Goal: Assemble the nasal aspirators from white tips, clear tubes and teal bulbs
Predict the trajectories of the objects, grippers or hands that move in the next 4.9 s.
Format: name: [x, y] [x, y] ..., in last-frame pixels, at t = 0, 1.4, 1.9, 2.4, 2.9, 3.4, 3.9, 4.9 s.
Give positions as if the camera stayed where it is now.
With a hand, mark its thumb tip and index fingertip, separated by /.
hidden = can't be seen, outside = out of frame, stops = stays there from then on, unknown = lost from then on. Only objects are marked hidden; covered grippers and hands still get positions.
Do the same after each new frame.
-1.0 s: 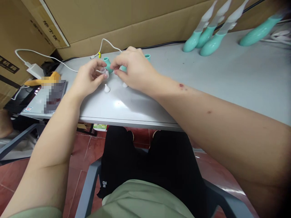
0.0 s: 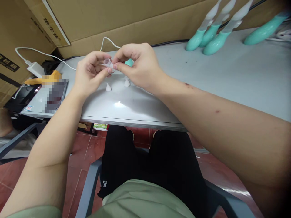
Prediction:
clear tube: [109, 64] [112, 64] [112, 68] [112, 70] [113, 55] [130, 40] [131, 40] [120, 56]
left hand: [118, 66]/[110, 60] [120, 66]/[114, 62] [121, 63]/[113, 67] [115, 72]/[108, 70] [121, 60]/[109, 59] [114, 51]/[106, 41] [116, 58]/[110, 60] [124, 65]/[116, 64]
right hand: [110, 71]/[115, 70] [113, 70]/[118, 65] [111, 74]/[119, 67] [114, 75]/[116, 71] [122, 62]/[109, 55] [123, 55]/[120, 42] [117, 54]/[118, 41] [115, 65]/[117, 57]

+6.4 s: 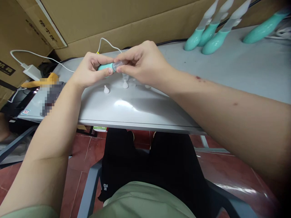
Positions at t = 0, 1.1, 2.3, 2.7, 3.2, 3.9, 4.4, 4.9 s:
teal bulb: [105, 68] [101, 62] [101, 63] [102, 65] [104, 65] [106, 66] [106, 68] hidden
clear tube: [118, 65] [114, 60] [115, 61] [115, 63] [114, 62] [103, 54] [102, 57] [101, 54]
white tip: [106, 90] [107, 91] [121, 57] [121, 61] [120, 61] [100, 46] stops
left hand: [118, 74]/[115, 71] [113, 64]/[108, 63] [117, 66]/[111, 60] [119, 69]/[114, 61] [120, 67]/[116, 62] [102, 55]/[101, 51] [108, 58]/[98, 48] [128, 82]/[127, 76]
right hand: [110, 74]/[116, 73] [112, 85]/[112, 94] [117, 59]/[120, 58] [116, 66]/[122, 65] [113, 68]/[121, 65] [121, 82]/[131, 84] [131, 85]/[130, 88] [135, 84]/[134, 92]

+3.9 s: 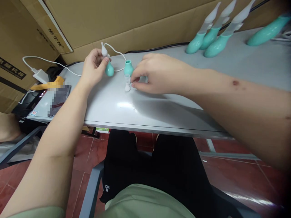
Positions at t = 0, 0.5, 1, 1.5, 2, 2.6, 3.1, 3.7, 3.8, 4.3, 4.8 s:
white tip: [127, 88] [127, 88] [129, 88] [129, 80] [131, 70] [132, 68] [133, 72] [134, 72] [134, 73] [134, 73] [127, 76]
left hand: [106, 59]/[105, 55] [111, 62]/[102, 52] [131, 85]/[130, 80] [132, 83]/[121, 81] [130, 74]/[117, 74] [133, 69]/[126, 68] [135, 74]/[128, 71] [131, 72]/[128, 74] [131, 73]/[130, 73] [131, 73]/[130, 75] [125, 76]/[127, 75]
right hand: [124, 85]/[133, 86] [133, 87]/[132, 91] [138, 86]/[137, 94] [135, 81]/[132, 84] [126, 75]/[133, 71] [129, 71]/[128, 70] [127, 74]/[131, 74] [127, 79]/[136, 73] [128, 78]/[135, 74] [129, 76]/[136, 71] [140, 73]/[136, 79]

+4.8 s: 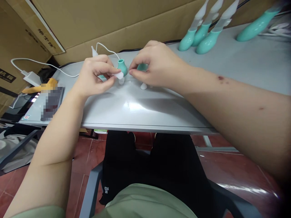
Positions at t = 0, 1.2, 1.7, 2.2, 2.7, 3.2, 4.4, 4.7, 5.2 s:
clear tube: [121, 81] [121, 77] [121, 77] [121, 66] [122, 65] [122, 66] [121, 63] [124, 63] [124, 68]
white tip: [119, 75] [123, 89] stops
small clear valve: hidden hidden [126, 78] [126, 67] [127, 65] [126, 66] [125, 63] [125, 62] hidden
left hand: [117, 76]/[119, 75] [117, 82]/[124, 75] [125, 80]/[123, 76] [128, 67]/[124, 61] [130, 64]/[127, 58] [128, 68]/[126, 59] [127, 65]/[121, 58] [127, 65]/[120, 58] [129, 66]/[123, 66]
right hand: [132, 72]/[129, 78] [134, 77]/[135, 88] [130, 77]/[127, 82] [128, 68]/[127, 70] [128, 65]/[125, 66] [129, 68]/[127, 68] [118, 71]/[128, 67] [124, 72]/[131, 67] [127, 74]/[132, 68]

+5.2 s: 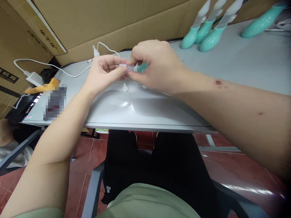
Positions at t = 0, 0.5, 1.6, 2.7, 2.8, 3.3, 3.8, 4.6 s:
clear tube: [127, 67] [126, 69] [137, 46] [141, 48] [139, 48] [137, 53] [137, 56] [135, 57]
left hand: [131, 65]/[125, 65] [127, 70]/[121, 69] [123, 67]/[123, 60] [135, 65]/[130, 67] [139, 64]/[131, 67] [136, 68]/[130, 72] [137, 66]/[129, 70] [134, 66]/[127, 71]
right hand: [129, 73]/[134, 67] [129, 76]/[134, 70] [130, 59]/[139, 50] [132, 51]/[138, 40] [130, 52]/[139, 43] [122, 46]/[139, 48] [120, 57]/[142, 50] [119, 58]/[143, 52]

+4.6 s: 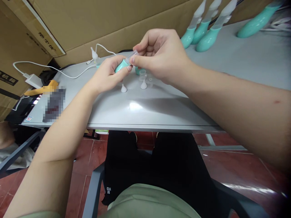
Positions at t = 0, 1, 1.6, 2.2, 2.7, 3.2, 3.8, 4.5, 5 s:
teal bulb: [122, 67] [115, 62] [115, 66] [118, 70] [117, 71] [117, 72] [119, 73] [121, 69] [119, 70]
clear tube: [132, 58] [124, 54] [125, 59] [127, 65] [127, 67] [127, 68] [127, 69] [118, 57] [116, 59]
white tip: [124, 88] [124, 88] [128, 70] [132, 59] [132, 62] [131, 65] [131, 67] [115, 49] [113, 50]
left hand: [132, 67]/[124, 72] [129, 58]/[122, 64] [122, 66]/[121, 69] [132, 68]/[124, 73] [131, 69]/[125, 74] [130, 73]/[125, 74] [127, 73]/[125, 74] [123, 57]/[117, 55] [122, 60]/[114, 42]
right hand: [116, 60]/[139, 54] [127, 65]/[135, 63] [125, 68]/[130, 70] [130, 57]/[137, 57] [132, 63]/[130, 61] [135, 67]/[130, 63] [129, 70]/[130, 66] [151, 68]/[149, 68] [148, 73]/[151, 71]

